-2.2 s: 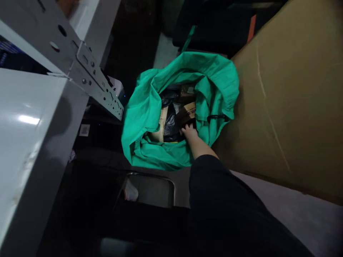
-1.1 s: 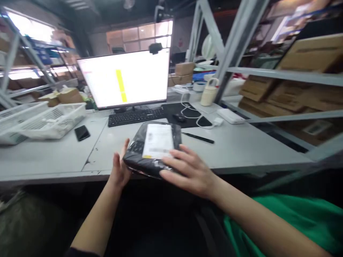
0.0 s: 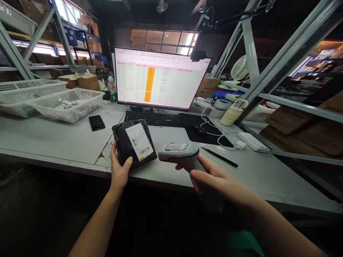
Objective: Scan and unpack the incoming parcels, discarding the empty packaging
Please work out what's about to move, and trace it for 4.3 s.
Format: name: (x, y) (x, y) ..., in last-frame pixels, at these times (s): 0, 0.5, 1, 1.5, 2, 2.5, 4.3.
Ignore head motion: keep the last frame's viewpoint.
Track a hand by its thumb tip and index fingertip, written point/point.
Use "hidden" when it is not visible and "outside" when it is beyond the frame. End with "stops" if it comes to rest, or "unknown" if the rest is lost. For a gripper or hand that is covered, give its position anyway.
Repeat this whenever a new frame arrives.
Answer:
black plastic-wrapped parcel: (135, 143) (135, 145) (139, 146) (141, 145) (143, 148) (141, 155) (133, 146)
gray handheld barcode scanner: (189, 163) (175, 151) stops
black utility knife: (220, 157) (220, 157) (220, 157) (220, 157) (211, 152) (196, 148) (163, 155)
left hand: (131, 155)/(115, 142) (130, 155)/(114, 142) (132, 155)/(117, 142) (133, 155)/(119, 141) (136, 158)/(121, 142) (131, 170)/(114, 145) (122, 142)/(122, 138)
right hand: (188, 168)/(177, 155) (172, 143)/(168, 142) (175, 129)/(172, 127) (172, 120)/(171, 118) (215, 157)/(211, 148) (181, 141)/(173, 136) (143, 147)/(145, 147)

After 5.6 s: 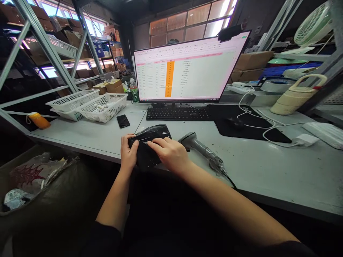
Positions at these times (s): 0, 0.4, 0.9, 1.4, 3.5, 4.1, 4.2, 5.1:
black utility knife: (163, 146) (164, 144) (164, 144) (171, 149) (177, 133) (173, 126) (178, 128) (235, 147)
left hand: (136, 141)/(135, 137) (140, 140)/(141, 135) (143, 144)/(141, 134) (143, 151)/(142, 143) (146, 145)/(143, 143) (145, 144)/(143, 142) (145, 144)/(143, 142) (152, 128)/(152, 131)
right hand: (156, 146)/(148, 142) (153, 143)/(147, 139) (155, 145)/(149, 141) (161, 149)/(154, 146) (162, 144)/(157, 138) (170, 130)/(156, 131) unknown

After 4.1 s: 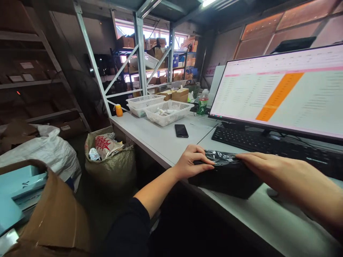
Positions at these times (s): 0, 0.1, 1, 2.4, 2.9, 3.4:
black plastic-wrapped parcel: (226, 173) (224, 173) (222, 174) (212, 175) (214, 172) (217, 169)
black utility knife: (257, 164) (266, 170) outside stops
left hand: (217, 170)/(213, 165) (216, 169)/(212, 165) (235, 155)/(232, 158) (241, 168)/(269, 176) unknown

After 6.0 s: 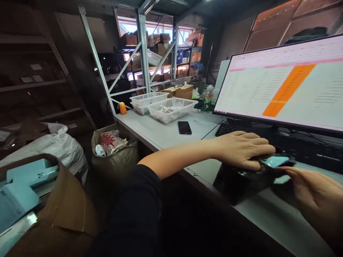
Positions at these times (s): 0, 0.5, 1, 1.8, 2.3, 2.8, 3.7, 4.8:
black plastic-wrapped parcel: (251, 177) (240, 175) (229, 167) (241, 178) (239, 176) (236, 175) (243, 180) (250, 187)
gray handheld barcode scanner: (303, 203) (303, 203) (328, 216) (338, 219) stops
black utility knife: outside outside outside outside (287, 176) (280, 178) (340, 199) outside
left hand: (257, 159)/(264, 159) (253, 160)/(250, 160) (245, 149)/(237, 148) (245, 158)/(240, 162) (241, 155)/(233, 162) (240, 152)/(232, 159) (251, 159)/(242, 163) (275, 182)/(254, 175)

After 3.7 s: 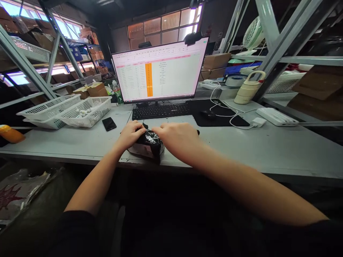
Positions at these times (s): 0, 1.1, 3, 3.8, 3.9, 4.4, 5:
black plastic-wrapped parcel: (147, 146) (149, 148) (163, 147) (158, 138) (157, 140) (159, 149) (157, 147)
black utility knife: (173, 131) (208, 135) (228, 144) stops
left hand: (145, 129)/(143, 135) (155, 138)/(149, 139) (156, 168)/(155, 171) (148, 153)/(150, 153) (149, 153)/(149, 156) (141, 155)/(144, 156) (141, 153)/(139, 150)
right hand: (164, 134)/(158, 134) (209, 134)/(203, 132) (162, 166)/(166, 158) (169, 143)/(161, 138) (168, 147)/(155, 143) (166, 144)/(156, 141) (167, 147)/(155, 132)

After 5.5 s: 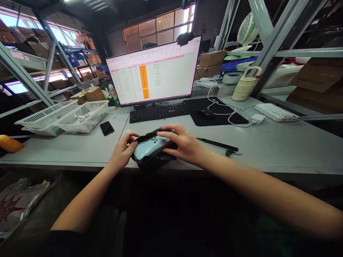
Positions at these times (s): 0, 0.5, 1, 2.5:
black plastic-wrapped parcel: (152, 149) (152, 149) (148, 162) (134, 146)
left hand: (137, 141)/(140, 137) (146, 133)/(154, 126) (158, 133)/(155, 137) (129, 136)/(128, 127)
right hand: (164, 147)/(158, 131) (171, 142)/(167, 133) (166, 137)/(163, 137) (219, 144)/(213, 142)

